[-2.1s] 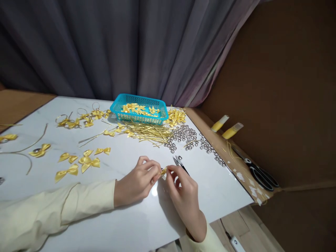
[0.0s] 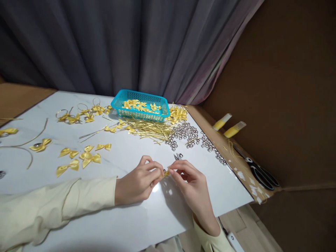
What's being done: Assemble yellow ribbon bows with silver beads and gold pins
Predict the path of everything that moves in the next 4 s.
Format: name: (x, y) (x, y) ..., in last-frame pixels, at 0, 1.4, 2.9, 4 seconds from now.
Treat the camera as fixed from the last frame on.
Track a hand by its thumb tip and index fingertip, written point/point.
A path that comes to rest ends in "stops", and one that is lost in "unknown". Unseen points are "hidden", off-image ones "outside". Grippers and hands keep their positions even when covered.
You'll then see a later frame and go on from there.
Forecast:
left hand: (156, 175)/(154, 186) (159, 169)/(151, 178) (159, 172)/(153, 181) (157, 177)/(153, 188)
right hand: (173, 169)/(169, 173) (171, 169)/(173, 171) (171, 171)/(165, 166) (173, 174)/(167, 177)

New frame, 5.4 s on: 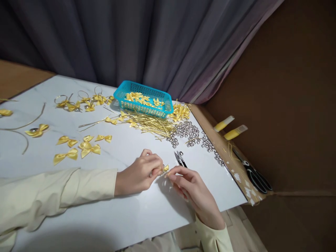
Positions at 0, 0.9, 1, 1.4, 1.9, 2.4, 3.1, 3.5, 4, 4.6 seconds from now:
yellow ribbon bow with silver bead: (165, 169) (165, 170) (165, 170) (165, 171) (166, 172) (167, 173) (168, 176) (167, 177) (165, 169) (168, 161)
left hand: (160, 169)/(152, 177) (158, 170)/(155, 181) (158, 171)/(155, 181) (158, 171)/(153, 180) (159, 172)/(154, 180) (160, 173)/(155, 180) (159, 176)/(156, 187) (160, 177)/(154, 185) (162, 169)/(151, 170) (165, 161)/(150, 162)
right hand: (171, 175)/(168, 179) (172, 171)/(167, 172) (172, 170)/(168, 172) (174, 172)/(169, 174) (174, 174)/(168, 172) (174, 176)/(168, 174) (175, 174)/(168, 173) (175, 174)/(170, 176) (170, 177)/(168, 180) (169, 173)/(175, 165)

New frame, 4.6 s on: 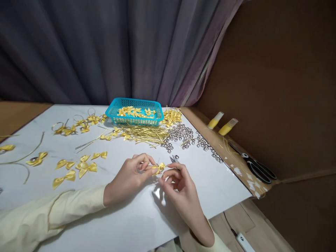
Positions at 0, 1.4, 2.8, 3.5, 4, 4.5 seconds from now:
left hand: (156, 168)/(141, 171) (156, 166)/(143, 169) (152, 162)/(151, 161) (150, 162)/(153, 163) stops
right hand: (161, 179)/(167, 169) (157, 172)/(157, 185) (166, 169)/(168, 163) (165, 171)/(168, 165) (165, 172)/(169, 167) (166, 168)/(167, 167)

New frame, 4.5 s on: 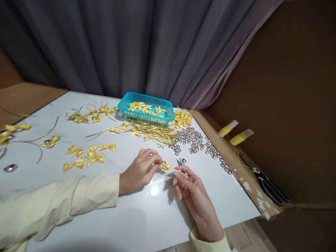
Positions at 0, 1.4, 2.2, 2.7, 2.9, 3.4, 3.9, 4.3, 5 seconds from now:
yellow ribbon bow with silver bead: (165, 166) (161, 163) (166, 166) (166, 166) (167, 166) (169, 171) (170, 172) (169, 173) (170, 169)
thin needle with thread: hidden (168, 176) (170, 174) (185, 167) (186, 164) hidden hidden hidden hidden
left hand: (158, 162)/(161, 167) (161, 162)/(163, 163) (163, 167)/(163, 167) (163, 167)/(162, 168) (163, 167)/(164, 165) (166, 173)/(162, 177) (168, 174)/(163, 180) (165, 176)/(162, 180) (166, 173)/(162, 177)
right hand: (176, 172)/(176, 171) (172, 179)/(172, 191) (171, 174)/(167, 175) (191, 173)/(189, 171) (191, 173)/(188, 168) (164, 181)/(160, 190) (165, 182)/(158, 190) (164, 181)/(158, 190) (170, 179)/(165, 178)

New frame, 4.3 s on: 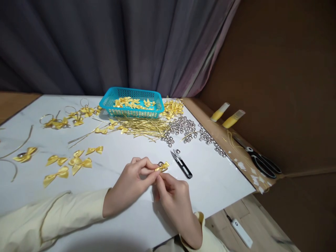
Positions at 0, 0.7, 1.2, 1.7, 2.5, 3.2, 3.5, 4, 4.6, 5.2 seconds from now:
yellow ribbon bow with silver bead: (162, 167) (162, 163) (162, 163) (161, 165) (163, 174) (163, 175) stops
left hand: (157, 171)/(155, 175) (157, 168)/(154, 173) (157, 168)/(154, 172) (155, 169)/(155, 174) (157, 180)/(163, 186) (154, 179)/(162, 183) (156, 177)/(161, 182) (154, 178)/(158, 182) (154, 183)/(159, 193) (156, 176)/(151, 184)
right hand: (158, 176)/(153, 186) (161, 173)/(158, 173) (166, 171)/(161, 174) (166, 176)/(164, 179) (170, 170)/(165, 170) (173, 181)/(167, 186) (167, 185)/(162, 191) (168, 182)/(160, 186) (173, 178)/(170, 179) (168, 187)/(161, 193)

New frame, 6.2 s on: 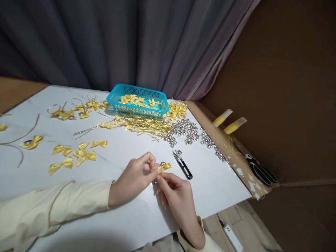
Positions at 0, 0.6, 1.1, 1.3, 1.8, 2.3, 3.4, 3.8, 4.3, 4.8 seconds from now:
yellow ribbon bow with silver bead: (164, 167) (167, 168) (168, 168) (167, 167) (164, 162) (162, 175) (163, 175) (164, 178) stops
left hand: (161, 169)/(151, 169) (167, 167)/(156, 166) (167, 167)/(154, 165) (167, 168)/(155, 165) (163, 165)/(150, 163) (164, 178)/(151, 176) (162, 179)/(148, 174) (163, 181)/(148, 175) stops
right hand: (157, 175)/(156, 185) (161, 174)/(161, 193) (161, 175)/(160, 190) (160, 176)/(160, 192) (167, 173)/(169, 171) (164, 174)/(165, 180) (159, 166)/(168, 174) (161, 165)/(171, 177) (164, 159)/(175, 172) (174, 152)/(184, 166)

